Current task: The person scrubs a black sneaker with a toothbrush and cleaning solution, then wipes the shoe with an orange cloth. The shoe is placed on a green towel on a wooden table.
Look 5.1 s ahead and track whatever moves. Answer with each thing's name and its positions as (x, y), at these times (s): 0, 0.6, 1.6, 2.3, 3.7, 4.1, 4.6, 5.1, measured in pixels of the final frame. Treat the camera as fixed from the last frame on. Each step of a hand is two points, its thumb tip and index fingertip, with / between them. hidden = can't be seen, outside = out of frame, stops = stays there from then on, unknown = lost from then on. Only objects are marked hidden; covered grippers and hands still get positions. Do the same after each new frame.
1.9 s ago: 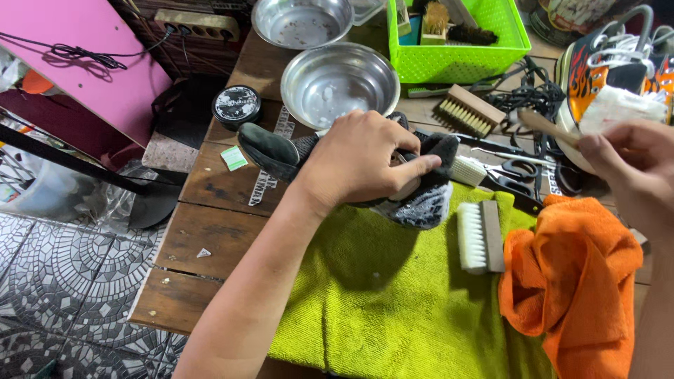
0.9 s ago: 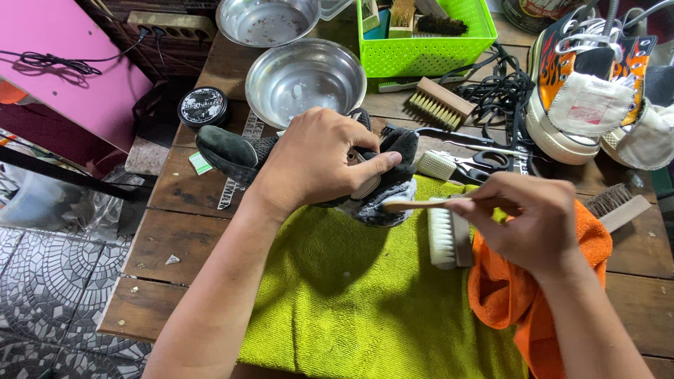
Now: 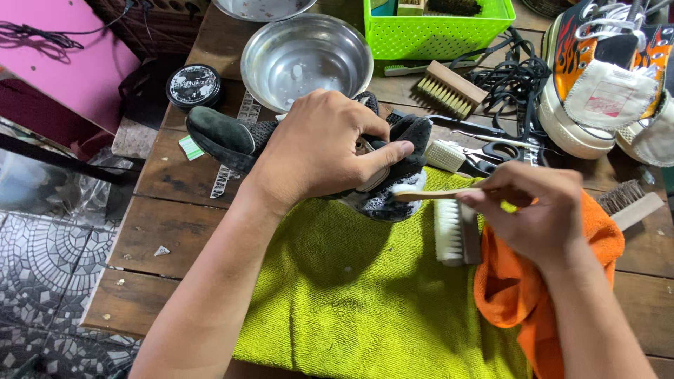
wooden toothbrush: (467, 194) (440, 201) (466, 193) (470, 184) (456, 190) (460, 189) (476, 183) (445, 195)
right hand: (455, 195)/(483, 199) (433, 199)/(461, 206) (455, 195)/(486, 199) (459, 188)/(480, 187) (449, 192)/(471, 194) (450, 189)/(478, 195) (466, 185)/(486, 189) (436, 196)/(465, 201)

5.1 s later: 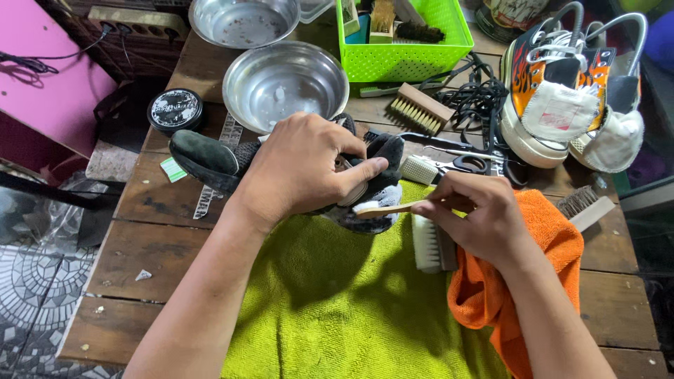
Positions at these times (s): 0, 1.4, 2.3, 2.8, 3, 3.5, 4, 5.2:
wooden toothbrush: (421, 206) (453, 204) (427, 211) (448, 203) (417, 212) (395, 218) (450, 203) (416, 225)
right hand: (413, 207)/(440, 210) (445, 206)/(464, 211) (417, 212)/(440, 211) (433, 205)/(462, 203) (403, 214)/(427, 214) (382, 219)/(410, 220) (441, 206)/(469, 202) (409, 226)/(434, 222)

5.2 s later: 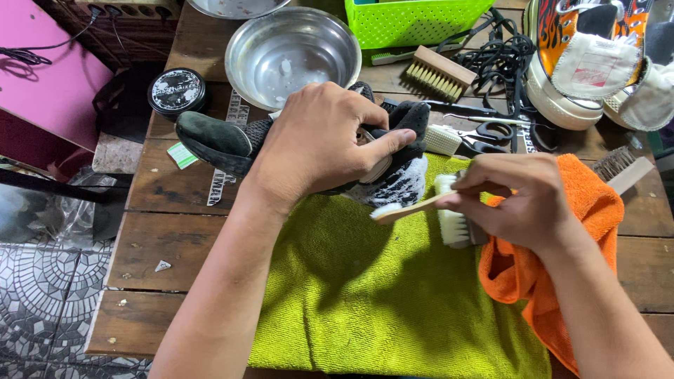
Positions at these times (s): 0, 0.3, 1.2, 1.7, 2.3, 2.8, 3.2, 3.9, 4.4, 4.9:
black sneaker: (309, 149) (313, 150) (314, 150) (312, 152) (330, 154) (321, 155) (311, 154) stops
wooden toothbrush: (444, 199) (477, 187) (464, 185) (462, 186) (478, 180) (462, 190) (452, 192) (449, 191) (469, 174) (432, 195)
left hand: (412, 135)/(382, 141) (411, 136)/(389, 133) (413, 134)/(380, 148) (414, 137)/(387, 140) (405, 145)/(374, 157) (410, 145)/(381, 154) (410, 147)/(379, 155) (410, 138)/(379, 149) (411, 135)/(385, 140) (411, 135)/(380, 143)
right hand: (437, 200)/(464, 194) (470, 188)/(491, 181) (461, 181)/(474, 184) (455, 182)/(473, 184) (474, 178)/(500, 173) (458, 188)/(477, 182) (437, 195)/(462, 190) (435, 196)/(466, 193) (458, 180)/(483, 174) (413, 198)/(446, 195)

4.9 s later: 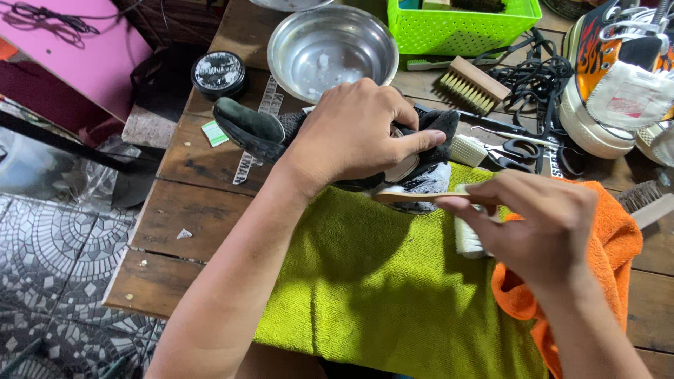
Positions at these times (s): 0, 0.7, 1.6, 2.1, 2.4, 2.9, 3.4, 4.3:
wooden toothbrush: (455, 198) (451, 193) (464, 192) (447, 192) (442, 197) (456, 204) (469, 201) (489, 191)
right hand: (436, 199)/(469, 200) (428, 196)/(465, 195) (444, 196)/(479, 191) (429, 193)/(461, 193) (425, 197)/(452, 199) (432, 199)/(468, 208) (472, 197)/(483, 183) (502, 187)/(503, 181)

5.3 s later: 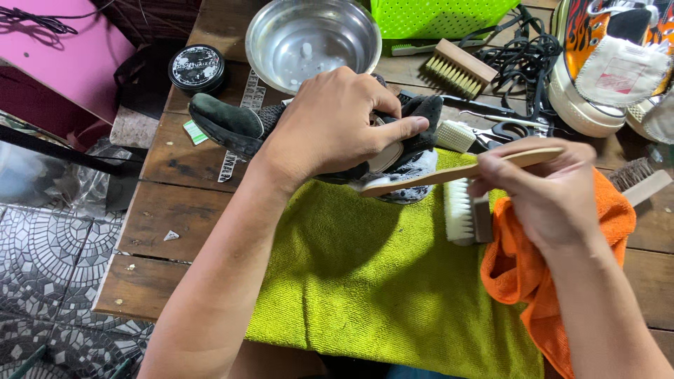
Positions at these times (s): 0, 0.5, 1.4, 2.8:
wooden toothbrush: (463, 172) (474, 164) (460, 171) (475, 161)
left hand: (424, 124)/(396, 131) (424, 125)/(393, 132) (424, 124)/(385, 136) (435, 130)/(380, 151)
right hand: (483, 163)/(482, 161) (499, 152)/(496, 154) (480, 159)/(477, 159) (498, 148)/(498, 152)

